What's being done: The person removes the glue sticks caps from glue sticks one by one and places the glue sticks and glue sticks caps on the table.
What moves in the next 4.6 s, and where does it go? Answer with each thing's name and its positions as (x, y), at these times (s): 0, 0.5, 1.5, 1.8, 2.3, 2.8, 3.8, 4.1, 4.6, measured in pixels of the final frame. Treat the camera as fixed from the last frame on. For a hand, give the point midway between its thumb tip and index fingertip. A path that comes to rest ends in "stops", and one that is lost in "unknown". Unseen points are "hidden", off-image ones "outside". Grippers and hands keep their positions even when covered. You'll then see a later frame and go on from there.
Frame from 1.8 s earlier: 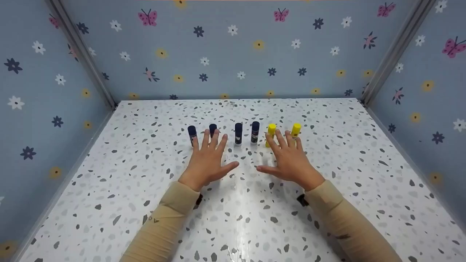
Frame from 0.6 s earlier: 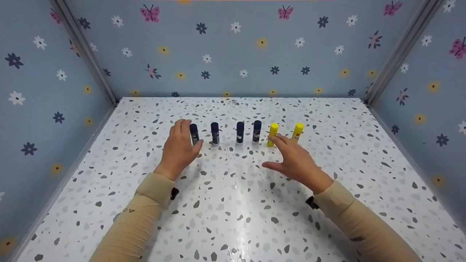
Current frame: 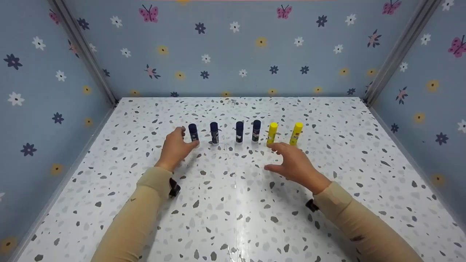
dark blue glue stick: (194, 136) (194, 136) (190, 128) (192, 125) (204, 121) (222, 127) (246, 139) stops
dark blue glue stick cap: (192, 127) (193, 127) (193, 118) (197, 115) (211, 114) (232, 123) (256, 138) stops
left hand: (186, 131) (191, 134) (188, 125) (190, 122) (198, 118) (215, 123) (236, 134) (238, 135) (240, 135)
right hand: (261, 153) (261, 155) (265, 145) (266, 140) (264, 134) (261, 129) (251, 134) (249, 138) (249, 139)

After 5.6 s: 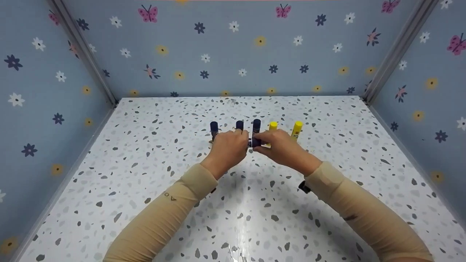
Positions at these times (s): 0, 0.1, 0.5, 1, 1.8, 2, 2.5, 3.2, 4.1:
dark blue glue stick: (246, 143) (246, 143) (246, 145) (246, 146) (246, 148) (246, 149) (239, 147) (224, 146) (222, 146)
dark blue glue stick cap: (256, 142) (256, 143) (256, 144) (256, 145) (256, 147) (255, 148) (262, 146) (270, 148) (266, 177)
left hand: (238, 138) (237, 139) (236, 142) (236, 143) (235, 146) (235, 147) (226, 146) (215, 147) (224, 147)
right hand: (248, 142) (247, 144) (246, 145) (246, 147) (246, 148) (246, 149) (254, 148) (261, 149) (260, 176)

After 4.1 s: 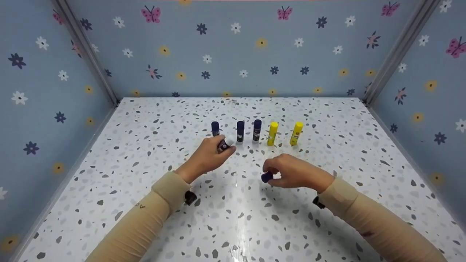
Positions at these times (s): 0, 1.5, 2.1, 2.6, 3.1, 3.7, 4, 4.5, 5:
dark blue glue stick: (223, 146) (230, 146) (236, 160) (239, 180) (239, 189) (237, 193) stops
dark blue glue stick cap: (267, 177) (264, 198) stops
left hand: (225, 147) (230, 147) (237, 161) (236, 180) (236, 190) (234, 193) (234, 193) (230, 190) (223, 163)
right hand: (261, 175) (259, 199) (259, 199) (259, 200) (259, 199) (259, 199) (259, 199) (259, 198) (257, 185)

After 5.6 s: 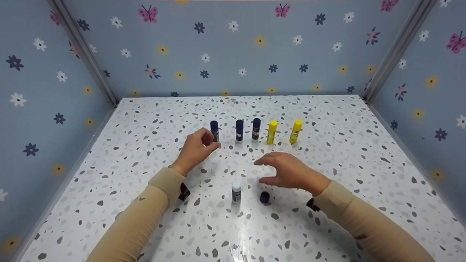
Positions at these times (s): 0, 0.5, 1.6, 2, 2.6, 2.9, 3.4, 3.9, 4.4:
dark blue glue stick: (215, 134) (215, 134) (214, 134) (212, 131) (214, 132) (218, 133) (230, 134) (237, 136) (242, 138)
dark blue glue stick cap: (214, 124) (214, 124) (214, 124) (213, 123) (220, 124) (226, 127) (239, 132) (247, 135) (251, 137)
left hand: (212, 139) (209, 130) (213, 131) (212, 131) (210, 131) (212, 131) (221, 130) (230, 131) (234, 132)
right hand: (252, 169) (250, 164) (252, 156) (256, 148) (256, 136) (255, 133) (250, 133) (246, 132) (243, 136)

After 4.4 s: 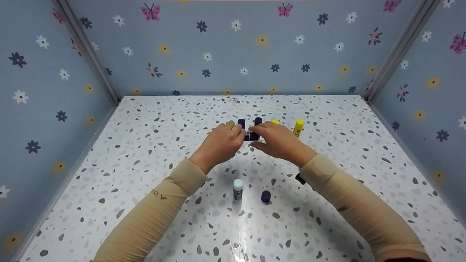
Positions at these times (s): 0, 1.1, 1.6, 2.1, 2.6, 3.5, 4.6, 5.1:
dark blue glue stick: (244, 137) (245, 138) (245, 139) (245, 142) (245, 143) (226, 141) (224, 137) (223, 137)
dark blue glue stick cap: (253, 136) (256, 137) (255, 139) (254, 141) (254, 143) (270, 139) (264, 160) (264, 171)
left hand: (236, 131) (237, 132) (237, 135) (236, 141) (235, 143) (216, 141) (225, 140) (224, 139)
right hand: (245, 135) (247, 138) (246, 139) (245, 141) (246, 143) (261, 139) (259, 159) (257, 170)

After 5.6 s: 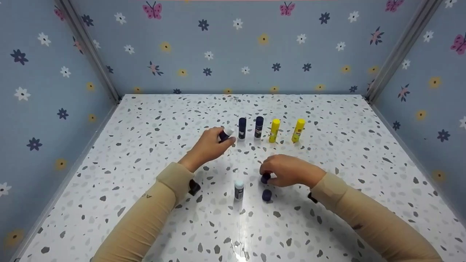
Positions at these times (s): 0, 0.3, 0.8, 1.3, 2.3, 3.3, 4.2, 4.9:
dark blue glue stick: (224, 135) (224, 135) (224, 135) (234, 149) (237, 170) stops
left hand: (225, 138) (225, 136) (226, 136) (233, 148) (234, 170) (228, 164) (228, 134) (234, 127)

